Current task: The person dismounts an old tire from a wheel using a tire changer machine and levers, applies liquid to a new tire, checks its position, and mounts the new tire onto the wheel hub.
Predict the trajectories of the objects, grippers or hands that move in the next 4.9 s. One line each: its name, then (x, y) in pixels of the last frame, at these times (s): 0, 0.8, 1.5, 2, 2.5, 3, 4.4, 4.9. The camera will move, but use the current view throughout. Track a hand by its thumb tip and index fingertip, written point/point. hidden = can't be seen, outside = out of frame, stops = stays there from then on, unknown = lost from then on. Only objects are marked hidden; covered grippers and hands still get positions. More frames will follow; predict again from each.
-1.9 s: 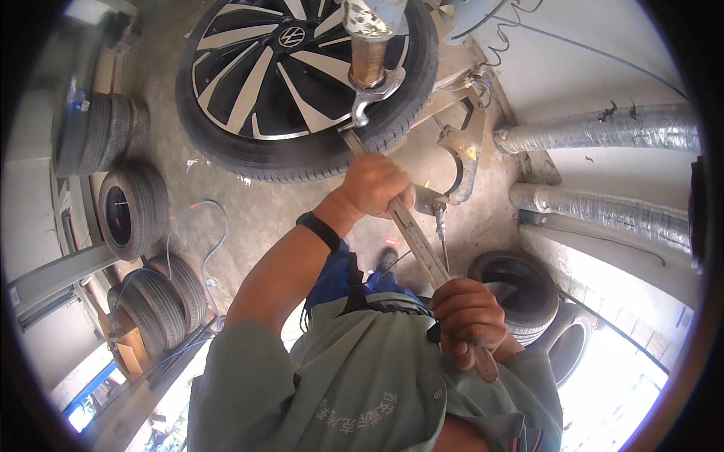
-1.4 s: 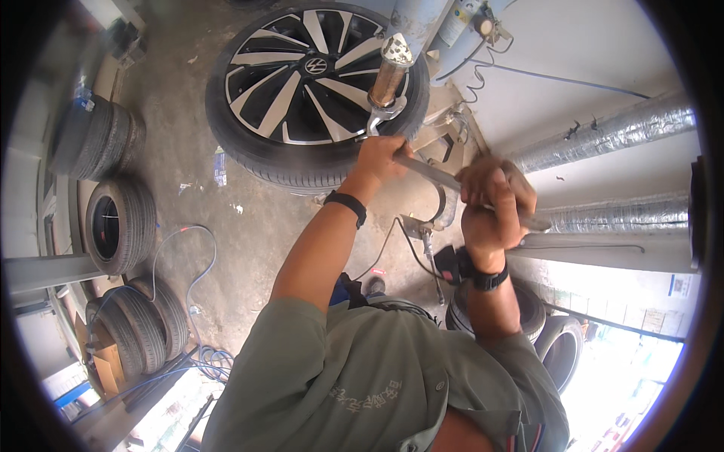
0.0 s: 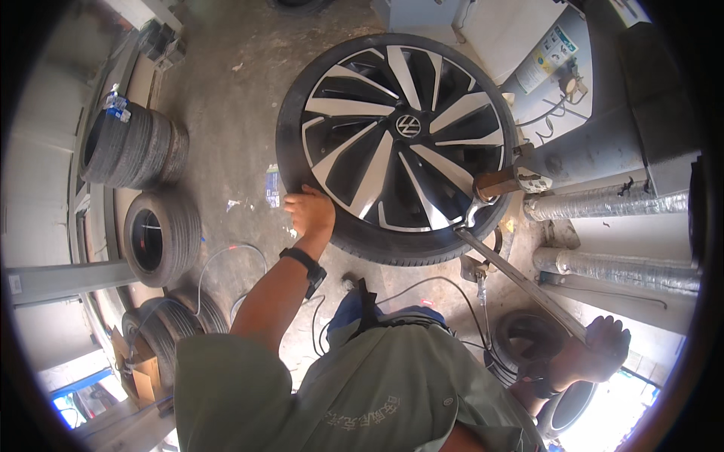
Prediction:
alloy wheel with black tire: (402, 141) (398, 162) (405, 158) (393, 161) (406, 168) (391, 168) (398, 166) (402, 164)
long flat steel tire lever: (529, 288) (519, 328) (528, 342) (498, 382) (491, 375) (459, 315) (502, 221) (476, 304)
left hand: (302, 180)/(290, 196) (284, 141)/(274, 143) (291, 131)/(285, 135) (328, 69)/(330, 55) (416, 51)/(420, 45) (436, 63)/(440, 57) (440, 67)/(442, 61) (485, 97)/(485, 95)
right hand: (605, 322)/(600, 322) (582, 367)/(578, 374) (582, 389)/(581, 392) (559, 415)/(557, 419) (567, 439)/(566, 433) (549, 439)/(555, 428) (640, 333)/(625, 303) outside/(527, 433)

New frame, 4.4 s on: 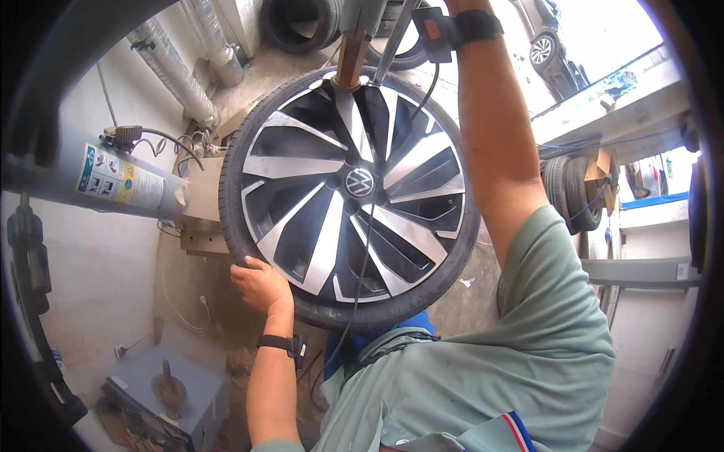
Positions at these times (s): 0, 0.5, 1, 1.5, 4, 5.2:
alloy wheel with black tire: (353, 194) (351, 191) (354, 200) (355, 204) (332, 209) (354, 191)
long flat steel tire lever: (396, 36) (427, 27) (399, 30) (389, 48) (418, 63) (407, 25)
left hand: (248, 257)/(237, 266) (226, 191)/(219, 200) (226, 197)/(219, 199) (227, 177)/(224, 186) (476, 215)/(474, 194) (249, 235)/(227, 239)

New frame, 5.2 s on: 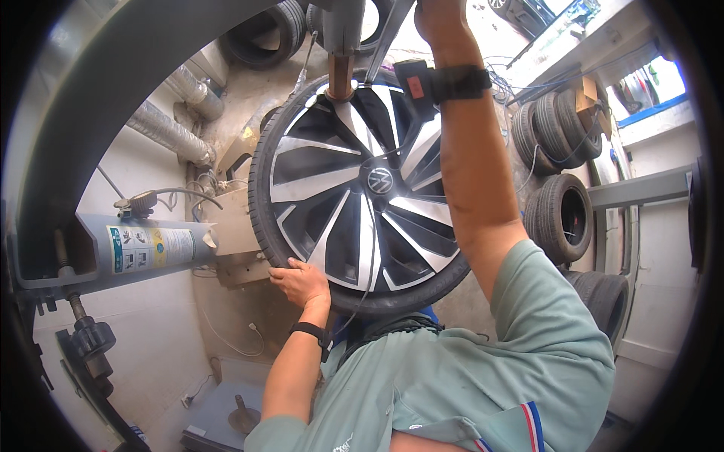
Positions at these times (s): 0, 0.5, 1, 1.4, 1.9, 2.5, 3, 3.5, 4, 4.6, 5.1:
long flat steel tire lever: (389, 34) (421, 152) (402, 169) (402, 165) (396, 150) (345, 170) (297, 205) (305, 214) (361, 169) (373, 155) (376, 150)
curved steel tire lever: hidden hidden hidden hidden hidden hidden (370, 161) (376, 152) (453, 73) (462, 17) (457, 3)
left hand: (291, 259)/(272, 268) (285, 253)/(267, 263) (282, 252)/(268, 260) (342, 215)/(310, 210) (399, 200)/(364, 199) (394, 236)/(366, 233) (383, 256)/(354, 262) (397, 259)/(376, 264) (402, 232)/(379, 234) (398, 213)/(374, 223) (396, 205)/(376, 217)
right hand: outside (464, 190)/(451, 205) (397, 252)/(384, 237) (388, 249)/(377, 230) (418, 276)/(415, 266) (467, 103)/(461, 109) (380, 163)/(381, 164) (384, 156)/(386, 161) (468, 78)/(472, 85) (500, 20)/(513, 30) outside

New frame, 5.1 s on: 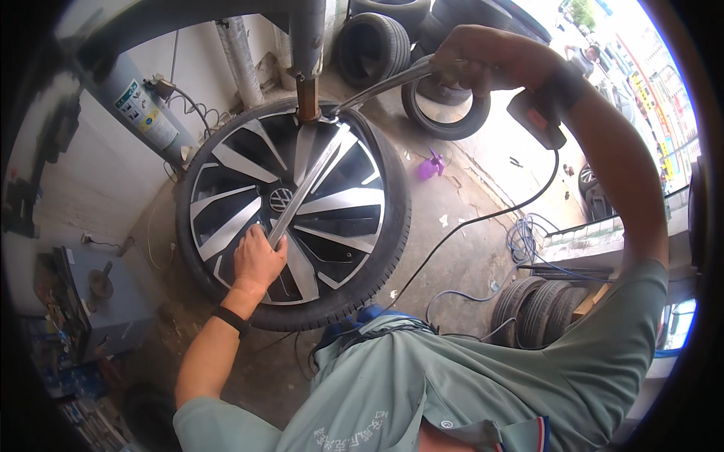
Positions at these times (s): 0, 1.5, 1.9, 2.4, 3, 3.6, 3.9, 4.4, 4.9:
long flat steel tire lever: (305, 188) (303, 188) (313, 187) (306, 190) (310, 201) (310, 206) (314, 214) (302, 214) (287, 257)
curved steel tire lever: (405, 77) (391, 131) (379, 136) (366, 143) (378, 214) (445, 337) (440, 343) (433, 351) (428, 358)
left hand: (282, 238)/(262, 233) (284, 235)/(257, 232) (299, 227)/(266, 222) (299, 227)/(267, 222) (285, 239)/(255, 218) (265, 240)/(241, 216) (254, 241)/(233, 221) (227, 232)/(224, 217) (203, 274)/(206, 264)
right hand: (463, 72)/(446, 74) (423, 139)/(429, 153) (419, 154)/(428, 175) (414, 153)/(422, 164) (414, 252)/(412, 262) (441, 360)/(441, 368) (419, 395)/(416, 395) (415, 391)/(413, 394) (429, 372)/(425, 372)

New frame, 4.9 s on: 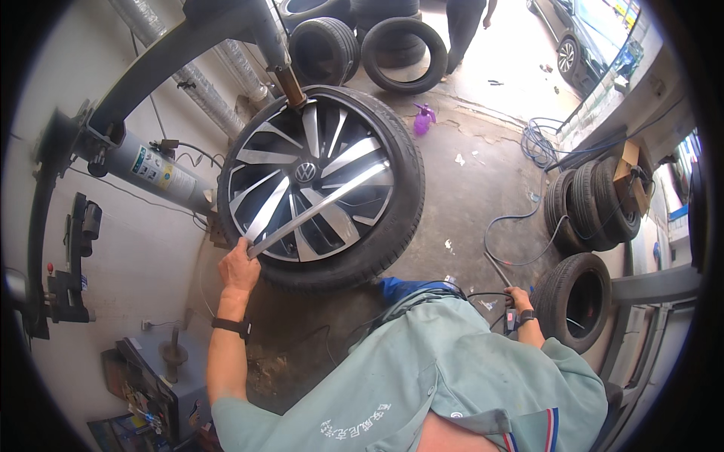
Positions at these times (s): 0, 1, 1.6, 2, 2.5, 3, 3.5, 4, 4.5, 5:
long flat steel tire lever: (317, 208) (325, 173) (412, 201) (410, 307) (383, 302) (377, 270) (491, 221) (480, 269) (472, 295) (474, 283)
curved steel tire lever: (500, 273) (375, 174) (399, 162) (372, 202) (392, 266) (406, 257) (490, 213) (484, 266) (479, 295) (479, 280)
left hand: (249, 252)/(249, 243) (348, 265)/(359, 252) (411, 284)/(374, 257) (335, 293)/(346, 270) (274, 277)/(276, 250) (246, 232)/(234, 206) (309, 235)/(297, 235) (280, 239)/(277, 237) (266, 237)/(264, 234) (262, 238)/(260, 231)
right hand: (507, 287)/(504, 289) (378, 246)/(358, 232) (403, 255)/(391, 247) (472, 260)/(461, 247) (487, 300)/(477, 292) (494, 307)/(476, 306) (516, 257)/(499, 252) (511, 305)/(510, 302) (496, 302)/(495, 303) (492, 287)/(493, 288)

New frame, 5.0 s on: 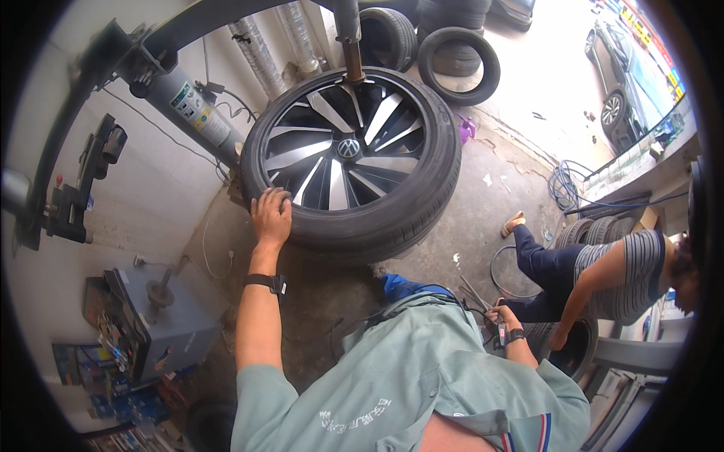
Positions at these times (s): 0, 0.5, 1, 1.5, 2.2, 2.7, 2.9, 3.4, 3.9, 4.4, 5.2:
alloy wheel with black tire: (350, 160) (349, 162) (350, 166) (353, 165) (345, 168) (345, 175) (338, 180) (331, 194) (333, 225) (352, 177) (355, 138)
long flat steel tire lever: (475, 301) (478, 297) (481, 290) (495, 283) (496, 204) (432, 181) (421, 183) (410, 177) (421, 172) (423, 58) (380, 23)
curved steel tire lever: (481, 298) (483, 293) (487, 284) (501, 278) (503, 199) (437, 174) (422, 173) (408, 164) (400, 163) hidden hidden
left hand: (287, 201)/(286, 194) (283, 248)/(299, 239) (295, 261)/(309, 249) (278, 240)/(294, 231) (260, 250)/(267, 247) (281, 259)/(279, 278) (287, 257)/(289, 276) (306, 260)/(303, 290) (307, 301)/(308, 328) (322, 261)/(321, 289) (396, 98)/(397, 130)
right hand: (490, 308)/(491, 309) (493, 303)/(492, 305) (495, 296)/(496, 298) (502, 298)/(503, 297) (502, 216)/(504, 223) (447, 203)/(445, 205) (433, 202)/(431, 203) (422, 191)/(423, 194) (421, 167)/(420, 176) (442, 73)/(441, 79) (378, 38)/(385, 39)

